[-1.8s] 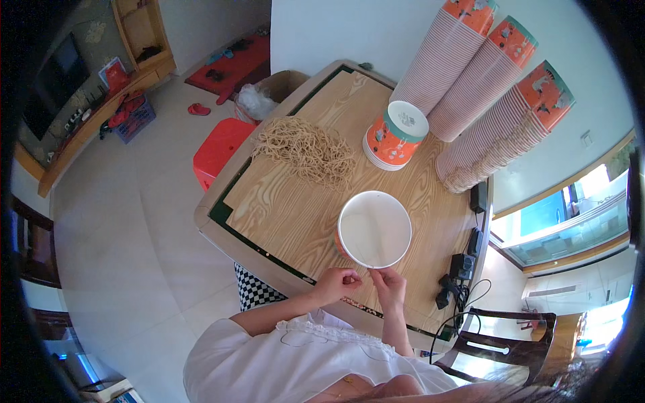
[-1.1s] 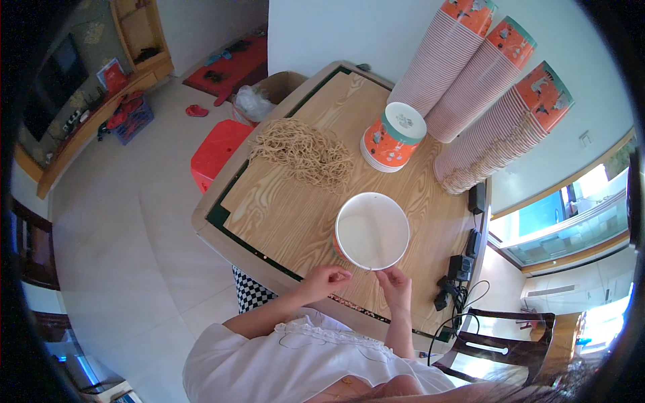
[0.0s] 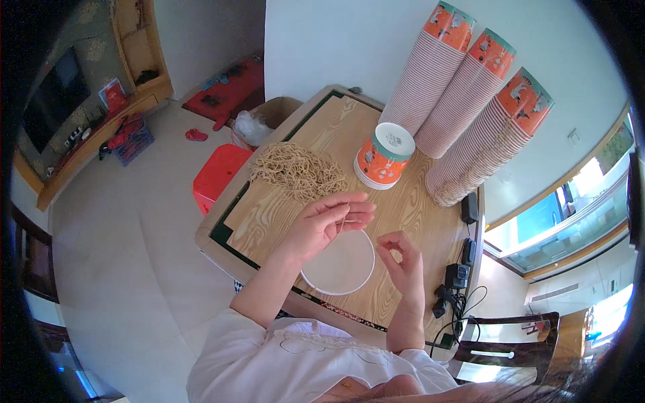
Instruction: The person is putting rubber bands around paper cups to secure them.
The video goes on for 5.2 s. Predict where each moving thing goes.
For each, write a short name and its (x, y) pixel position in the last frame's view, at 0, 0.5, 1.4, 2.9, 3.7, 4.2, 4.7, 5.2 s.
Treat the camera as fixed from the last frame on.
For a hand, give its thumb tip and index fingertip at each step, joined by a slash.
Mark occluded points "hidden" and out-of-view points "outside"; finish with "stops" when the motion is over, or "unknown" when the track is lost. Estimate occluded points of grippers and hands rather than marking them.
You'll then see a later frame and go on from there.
orange paper bucket with white inside: (340, 262) (335, 267) (333, 250) (336, 251) (339, 262) stops
piece of tan twine: (342, 230) (351, 247) (336, 270) (333, 268) (358, 244) (357, 247) (359, 244) (362, 239)
left hand: (345, 204)/(361, 193) (348, 243)/(350, 243) unknown
right hand: (379, 250)/(381, 241) (350, 253)/(347, 243) (344, 270)/(341, 263) (352, 274)/(350, 268) (368, 249)/(367, 243) (367, 250)/(368, 246) (368, 246)/(370, 242) (370, 243)/(372, 238)

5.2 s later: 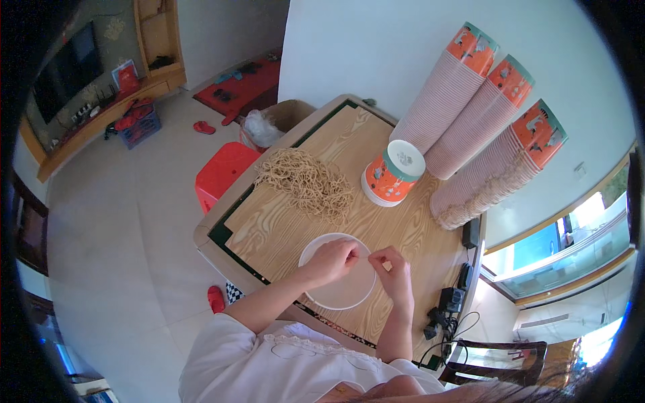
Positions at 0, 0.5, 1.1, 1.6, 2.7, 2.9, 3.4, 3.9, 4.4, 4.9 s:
orange paper bucket with white inside: (340, 279) (330, 292) (330, 293) (330, 291) (330, 292) (329, 292) (330, 294) stops
piece of tan twine: (364, 257) (358, 267) (356, 269) (357, 268) (356, 264) (357, 264) stops
left hand: (355, 260)/(353, 258) (346, 266)/(345, 261) (349, 271)/(348, 266) (354, 268)/(351, 264) (347, 269)/(346, 268) (349, 271)/(347, 269) (351, 272)/(348, 270) (353, 276)/(350, 272) (355, 274)/(352, 270) (351, 266)/(353, 256)
right hand: (372, 262)/(375, 256) (365, 280)/(368, 270) (363, 274)/(366, 269) (362, 271)/(366, 267) (364, 269)/(361, 262) (364, 270)/(360, 262) (364, 271)/(361, 263) (364, 272)/(360, 265) (365, 273)/(362, 268) (370, 266)/(368, 266)

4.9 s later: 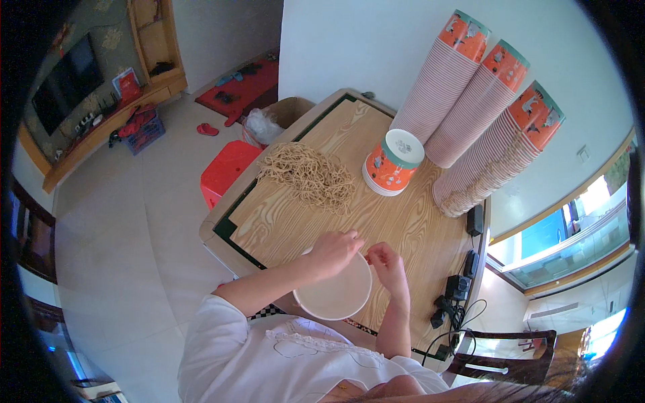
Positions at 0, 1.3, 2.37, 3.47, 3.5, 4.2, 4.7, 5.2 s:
orange paper bucket with white inside: (333, 286) (349, 305) stops
piece of tan twine: (364, 253) (363, 260) (364, 263) (363, 261) (363, 262) (365, 267) (369, 261) (364, 266)
left hand: (353, 253)/(355, 244) (363, 265)/(364, 264) (363, 263)/(360, 265) (359, 261)/(360, 258) (358, 262)/(358, 260) (354, 266)/(360, 265) (368, 252)/(376, 240) (355, 264)/(362, 265)

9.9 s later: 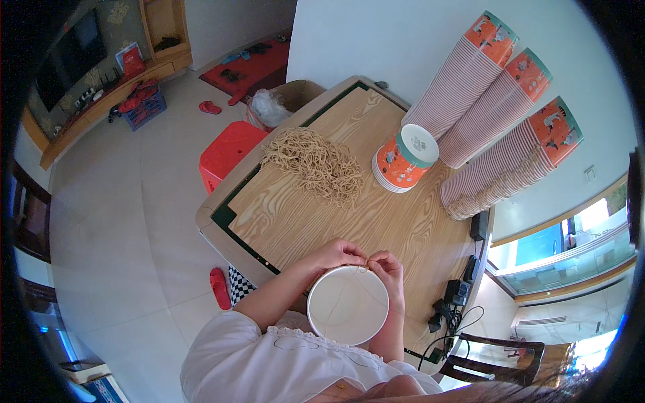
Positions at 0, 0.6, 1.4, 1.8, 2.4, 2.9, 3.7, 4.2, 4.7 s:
left hand: (363, 263)/(366, 261) (364, 261)/(366, 261) (362, 260)/(363, 259) (363, 259)/(364, 259) (362, 259)/(365, 258) (359, 256)/(360, 255) (349, 248)/(349, 247) (351, 264)/(356, 258) (349, 259)/(351, 260)

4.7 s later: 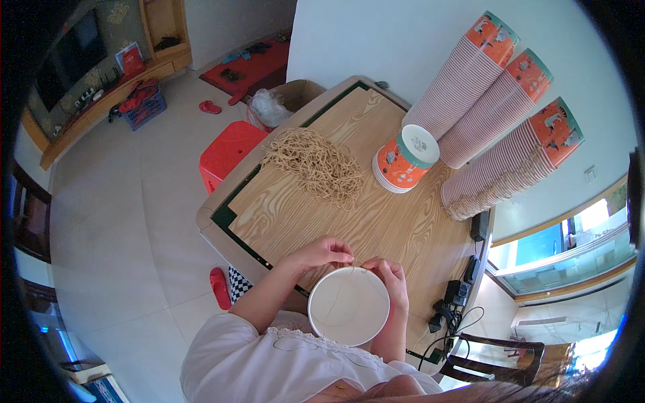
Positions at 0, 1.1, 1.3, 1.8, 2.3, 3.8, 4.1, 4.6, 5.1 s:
left hand: (350, 260)/(352, 260) (344, 248)/(346, 250) (352, 253)/(353, 253) (360, 264)/(358, 260) (362, 257)/(358, 255) (363, 262)/(360, 258) (360, 260)/(358, 257) (359, 260)/(358, 257) (363, 253)/(362, 257)
right hand: (381, 262)/(368, 269) (382, 260)/(366, 266) (382, 260)/(367, 266) (371, 266)/(369, 261) (368, 264)/(369, 260) (368, 263)/(370, 261) (370, 261)/(371, 258) (369, 260)/(368, 258) (372, 250)/(371, 252)

